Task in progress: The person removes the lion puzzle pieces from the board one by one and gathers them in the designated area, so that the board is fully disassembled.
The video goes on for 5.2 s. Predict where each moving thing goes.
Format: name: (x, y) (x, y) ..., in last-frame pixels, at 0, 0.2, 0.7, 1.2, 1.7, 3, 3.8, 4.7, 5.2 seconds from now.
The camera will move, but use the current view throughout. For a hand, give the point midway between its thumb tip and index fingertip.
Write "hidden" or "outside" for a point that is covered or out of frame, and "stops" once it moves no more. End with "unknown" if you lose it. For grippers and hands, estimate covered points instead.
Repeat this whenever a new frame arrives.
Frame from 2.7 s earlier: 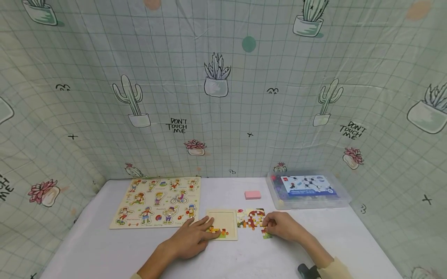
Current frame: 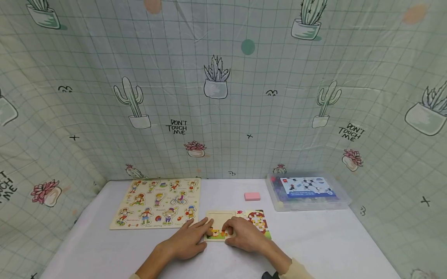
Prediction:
yellow-green lion puzzle edge piece: (221, 235) (221, 235) (221, 235) (221, 233) (234, 229) (254, 235) stops
right hand: (226, 235) (226, 234) (226, 231) (226, 230) (239, 224) (256, 230) (255, 230) (256, 230) (251, 228)

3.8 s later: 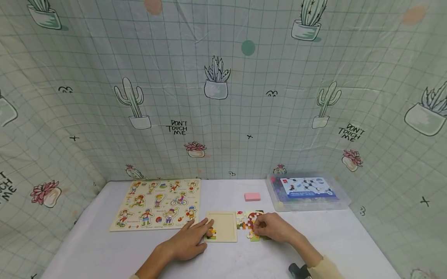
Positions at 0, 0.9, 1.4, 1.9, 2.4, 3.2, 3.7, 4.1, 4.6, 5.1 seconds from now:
yellow-brown lion puzzle corner piece: (212, 234) (212, 234) (212, 234) (212, 234) (212, 234) (213, 232) (213, 232) (225, 229) (242, 235) (243, 236)
left hand: (212, 230) (212, 230) (212, 230) (213, 232) (213, 231) (211, 243) (211, 242) (213, 241) (212, 241) (214, 245)
right hand: (256, 231) (256, 231) (252, 229) (228, 229) (216, 232) (217, 229) (214, 228) (226, 222) (243, 227) (244, 229)

